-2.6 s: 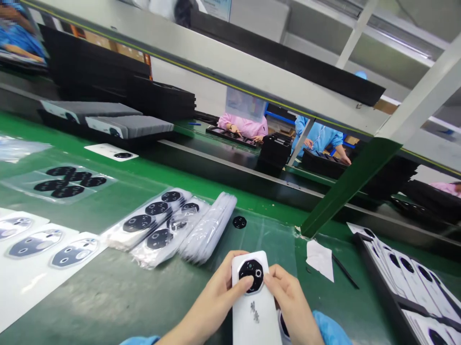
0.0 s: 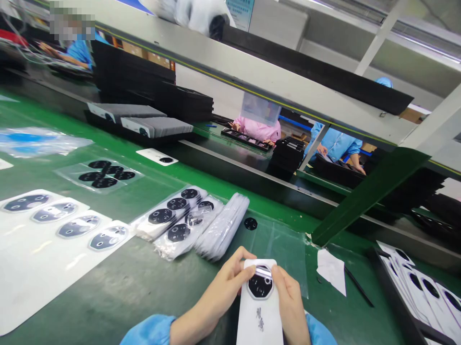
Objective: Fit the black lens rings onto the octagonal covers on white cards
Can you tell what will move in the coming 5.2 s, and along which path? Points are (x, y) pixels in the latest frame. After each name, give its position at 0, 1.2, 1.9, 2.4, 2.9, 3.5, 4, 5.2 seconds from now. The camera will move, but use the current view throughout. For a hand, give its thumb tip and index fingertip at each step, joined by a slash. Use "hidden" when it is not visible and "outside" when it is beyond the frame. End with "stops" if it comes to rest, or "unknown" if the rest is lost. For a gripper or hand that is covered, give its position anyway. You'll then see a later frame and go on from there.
white card with octagonal cover: (260, 306) (228, 316) (298, 207) (291, 209) (284, 211) stops
white card with octagonal cover: hidden hidden (296, 332) (299, 330) (240, 308) (233, 309) stops
black lens ring: (250, 223) (250, 223) (250, 223) (250, 223) (251, 223) (250, 223) (250, 225) (263, 270)
left hand: (261, 264)/(255, 266) (260, 266)/(244, 280) outside/(295, 300) outside/(304, 293) (240, 319)/(238, 255) (237, 318)/(238, 262) (236, 320)/(239, 264) (237, 324)/(238, 275)
right hand: (272, 265)/(264, 284) (266, 269)/(265, 291) (303, 211)/(302, 211) unknown

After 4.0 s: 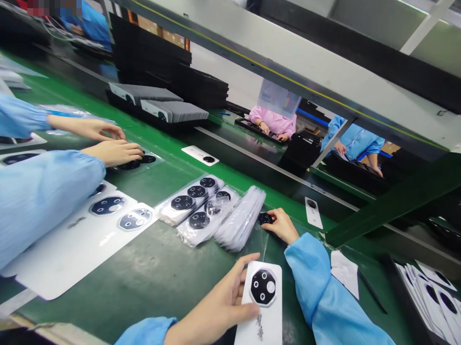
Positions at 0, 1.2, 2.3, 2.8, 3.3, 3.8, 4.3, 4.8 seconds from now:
white card with octagonal cover: (261, 305) (259, 306) (263, 308) (269, 314) stops
black lens ring: (266, 218) (287, 265) (289, 277) stops
left hand: (261, 313)/(259, 257) (261, 317)/(258, 267) (264, 315)/(259, 268) (270, 322)/(261, 275) (271, 322)/(265, 281) (271, 325)/(265, 282) (269, 325)/(264, 282) (270, 328)/(264, 283)
right hand: (263, 225)/(267, 216) (304, 293)/(291, 269) (291, 303)/(287, 275) (286, 300)/(285, 274) stops

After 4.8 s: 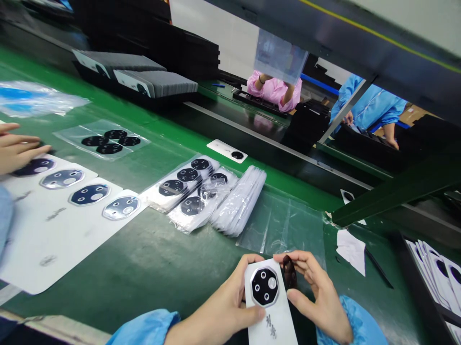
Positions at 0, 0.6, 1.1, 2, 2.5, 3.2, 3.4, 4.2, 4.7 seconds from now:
black lens ring: (289, 272) (291, 273) (296, 275) (273, 291) (272, 291) stops
left hand: (269, 318)/(264, 269) (269, 320)/(263, 264) (267, 317)/(263, 263) (261, 317)/(269, 266) (257, 321)/(270, 270) (262, 320)/(273, 269) (268, 317)/(275, 269) (270, 312)/(274, 268) (265, 309)/(270, 264)
right hand: (286, 288)/(288, 260) (289, 287)/(290, 260) (293, 287)/(295, 261) (283, 308)/(275, 277) (281, 307)/(272, 277) (280, 308)/(271, 279) (281, 309)/(271, 281) (281, 310)/(273, 281) (277, 314)/(272, 284)

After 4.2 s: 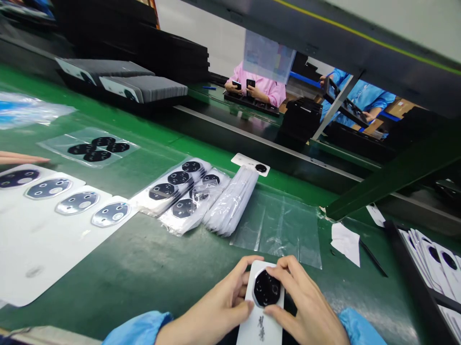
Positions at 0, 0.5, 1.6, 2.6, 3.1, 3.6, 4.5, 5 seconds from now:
white card with octagonal cover: (262, 306) (259, 307) (247, 305) (247, 306) (248, 305) (249, 304) (248, 304) (256, 305)
black lens ring: (267, 288) (265, 291) (256, 283) (256, 285) (256, 283) (257, 279) (258, 278) (263, 280)
left hand: (262, 307)/(266, 265) (258, 305)/(263, 260) (250, 267)/(255, 254) (249, 268)/(256, 251) (247, 265)/(255, 250) (266, 301)/(253, 249) (259, 291)/(254, 251) (261, 281)/(261, 260)
right hand: (276, 305)/(266, 278) (272, 310)/(265, 281) (264, 296)/(264, 272) (260, 300)/(262, 276) (275, 279)/(272, 260) (272, 270)/(271, 281) (273, 267)/(270, 274) (273, 280)/(269, 273)

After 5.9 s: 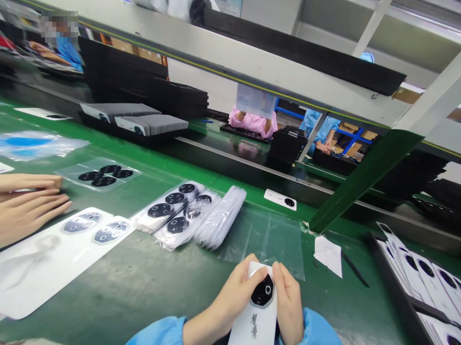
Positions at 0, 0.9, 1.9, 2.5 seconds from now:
white card with octagonal cover: (255, 309) (258, 300) (256, 261) (248, 188)
black lens ring: (261, 288) (262, 285) (247, 229) (248, 180)
left hand: (271, 267)/(256, 278) (264, 291)/(266, 267) (235, 250)/(240, 238) (243, 274)/(240, 243)
right hand: (276, 264)/(273, 285) (270, 278)/(269, 278) (282, 262)/(278, 259) (255, 191)/(257, 190)

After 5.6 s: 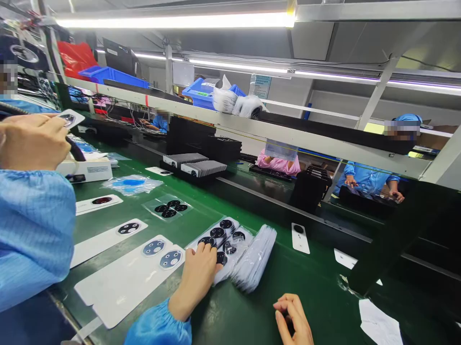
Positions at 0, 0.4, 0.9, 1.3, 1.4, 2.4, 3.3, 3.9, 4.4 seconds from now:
plastic-wrapped white cards: (232, 252) (232, 252) (233, 254) (233, 256) (233, 255) (237, 245) (222, 239) (224, 238) (226, 240)
left hand: (216, 261)/(215, 259) (223, 260)/(218, 253) (226, 252)/(224, 243) (243, 244)/(241, 238) (244, 244)/(242, 238) (246, 225)/(247, 224) (222, 261)/(220, 234) (209, 253)/(219, 235) (232, 230)/(231, 225)

